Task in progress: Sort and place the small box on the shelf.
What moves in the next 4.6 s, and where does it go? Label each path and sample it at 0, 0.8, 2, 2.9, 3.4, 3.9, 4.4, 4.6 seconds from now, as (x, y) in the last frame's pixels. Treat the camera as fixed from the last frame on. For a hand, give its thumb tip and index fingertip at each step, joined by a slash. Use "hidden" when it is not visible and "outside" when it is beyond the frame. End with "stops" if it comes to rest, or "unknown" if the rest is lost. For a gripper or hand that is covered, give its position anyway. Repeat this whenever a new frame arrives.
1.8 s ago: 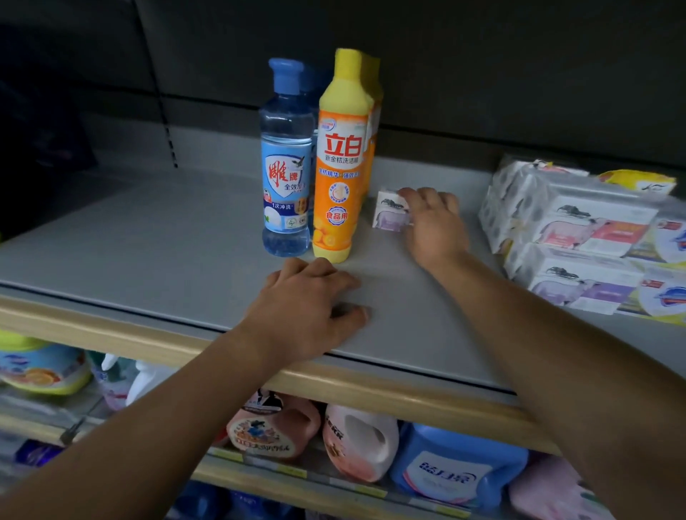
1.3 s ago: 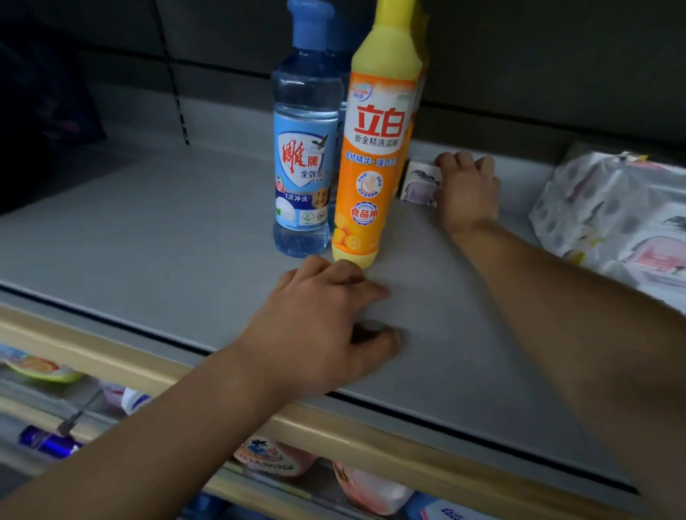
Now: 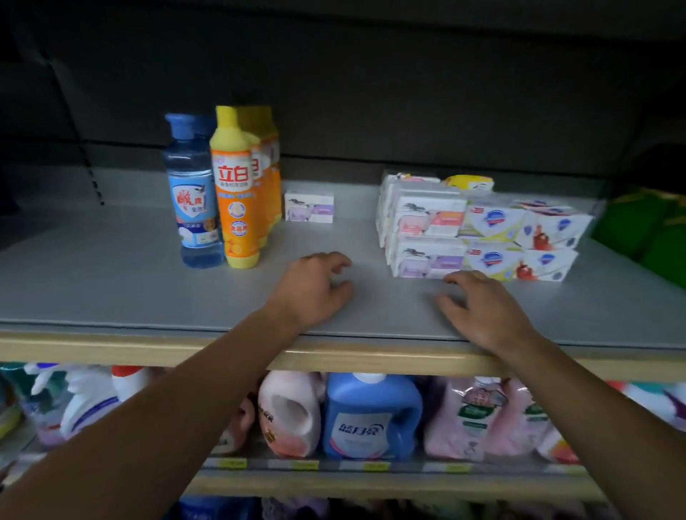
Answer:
white and purple soap box: (429, 261) (431, 263) (339, 272) (333, 270) (332, 265) (343, 262) (336, 273) (334, 268)
left hand: (348, 285)/(348, 265) (411, 265)/(409, 239) (305, 260)/(310, 265) (301, 270)/(306, 246) (305, 279)/(306, 244) (303, 253)/(315, 256) (291, 298)/(285, 283) (290, 298)/(286, 283)
right hand: (439, 298)/(446, 283) (454, 298)/(465, 290) (364, 240)/(356, 272) (355, 273)/(361, 250) (348, 284)/(355, 259) (356, 269)/(365, 242) (348, 290)/(344, 252) (354, 275)/(345, 247)

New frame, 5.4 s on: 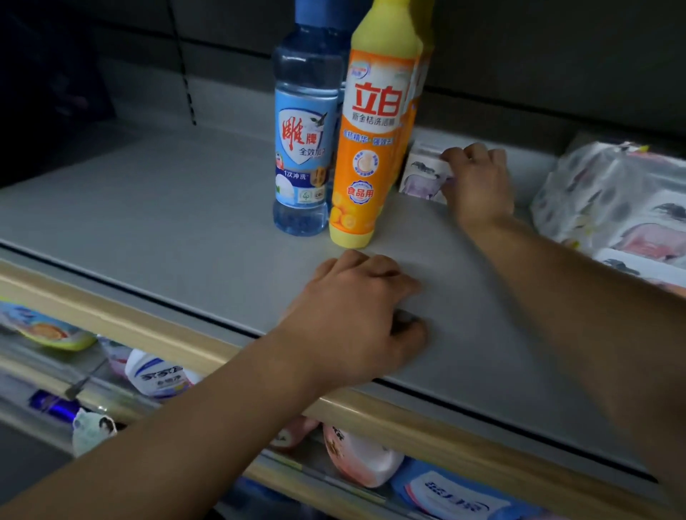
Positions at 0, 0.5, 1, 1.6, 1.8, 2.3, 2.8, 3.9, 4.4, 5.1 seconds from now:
white and pink soap box: (656, 236) (656, 236) (656, 236) (664, 223) (664, 227) (683, 245) (503, 297) (493, 272) (497, 290) (465, 256)
left hand: (422, 320)/(418, 283) (422, 320)/(413, 289) (459, 327)/(460, 286) (676, 232)/(685, 167) (659, 233)/(683, 185) (684, 274)/outside (513, 301)/(499, 279) (458, 268)/(465, 245) (466, 281)/(471, 269) (384, 279)/(381, 247)
right hand: (453, 181)/(453, 152) (442, 205)/(453, 173) (642, 374)/(649, 345) (684, 379)/(680, 360) (685, 379)/(681, 358) (682, 380)/(680, 355) (559, 409)/(615, 260) (537, 325)/(562, 248) (521, 322)/(558, 274) (487, 263)/(507, 233)

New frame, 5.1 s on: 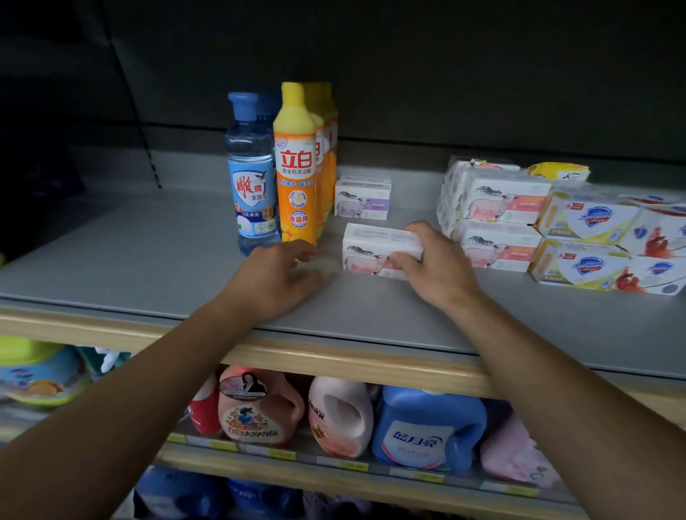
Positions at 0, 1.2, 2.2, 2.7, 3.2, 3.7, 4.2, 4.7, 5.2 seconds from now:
white and pink soap box: (381, 252) (357, 211) (363, 207) stops
white and pink soap box: (498, 248) (498, 248) (498, 248) (498, 248) (498, 248) (493, 258) (406, 268) (378, 263) (378, 269)
left hand: (322, 273)/(318, 254) (318, 285)/(313, 262) (314, 285)/(308, 266) (394, 285)/(398, 268) (483, 251)/(472, 218) (480, 256)/(464, 238) (381, 247)/(392, 246) (335, 235)/(346, 259) (346, 252)/(357, 251)
right hand: (392, 253)/(403, 231) (364, 216)/(368, 183) (369, 234)/(378, 205) (521, 314)/(533, 307) (525, 310)/(532, 300) (525, 312)/(531, 299) (420, 301)/(424, 233) (413, 236)/(390, 283) (404, 269)/(412, 239)

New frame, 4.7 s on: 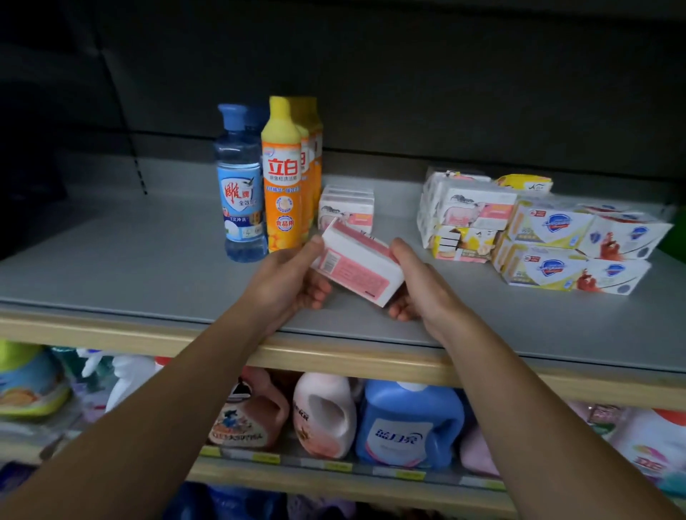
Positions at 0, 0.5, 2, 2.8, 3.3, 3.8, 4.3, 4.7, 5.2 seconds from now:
white and pink soap box: (359, 264) (359, 269) (361, 279) (357, 233) (350, 221) (349, 222) (346, 217) stops
white and pink soap box: (476, 208) (476, 208) (476, 208) (476, 208) (476, 208) (476, 208) (476, 208) (476, 206) (464, 199)
left hand: (319, 237)/(329, 261) (329, 254)/(339, 253) (340, 275)/(331, 241) (359, 235)/(362, 210) (357, 231)/(355, 202) (357, 231)/(355, 201) (373, 267)/(364, 246) (374, 278)/(363, 273) (367, 273)/(366, 259)
right hand: (391, 239)/(371, 284) (383, 269)/(391, 242) (380, 263)/(389, 270) (439, 285)/(446, 273) (439, 285)/(446, 273) (439, 285)/(446, 272) (443, 286)/(451, 268) (453, 215)/(469, 179) (433, 211)/(458, 176)

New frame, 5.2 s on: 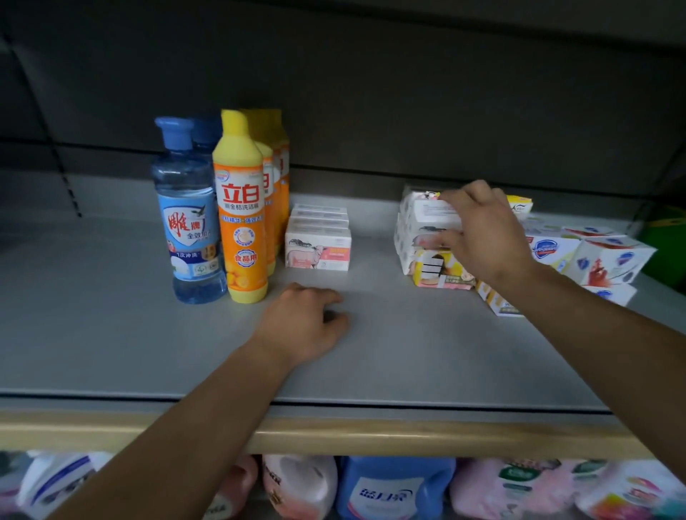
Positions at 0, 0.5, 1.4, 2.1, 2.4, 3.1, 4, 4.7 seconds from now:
white and pink soap box: (447, 224) (353, 285) (363, 289) (354, 284) (353, 279) (356, 292) (322, 284) (305, 260)
left hand: (345, 312)/(342, 294) (338, 285)/(336, 266) (333, 268)/(328, 294) (330, 300)/(330, 252) (322, 271)/(330, 259) (330, 287)/(330, 269) (283, 347)/(276, 314) (283, 343)/(277, 310)
right hand: (416, 239)/(440, 199) (355, 299)/(364, 247) (395, 269)/(380, 286) (375, 313)/(378, 274) (377, 304)/(380, 269) (381, 288)/(382, 275) (325, 308)/(329, 253) (322, 276)/(314, 237)

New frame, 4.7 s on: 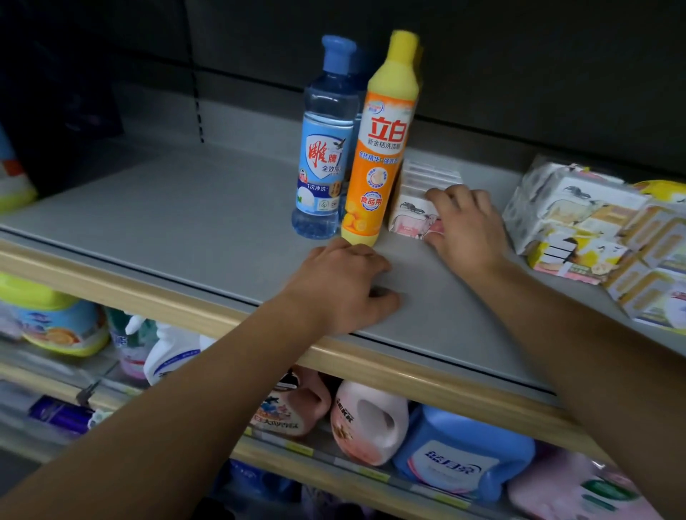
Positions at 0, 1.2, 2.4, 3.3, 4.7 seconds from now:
crumpled yellow and white box: (576, 256) (576, 256) (566, 296) (586, 302) outside
left hand: (398, 293)/(389, 261) (522, 286)/(517, 254) (556, 299)/(567, 285) (567, 303)/(585, 287) outside
right hand: (430, 237)/(431, 196) (616, 341)/(619, 325) (610, 306)/(609, 273) (611, 319)/(638, 291) outside

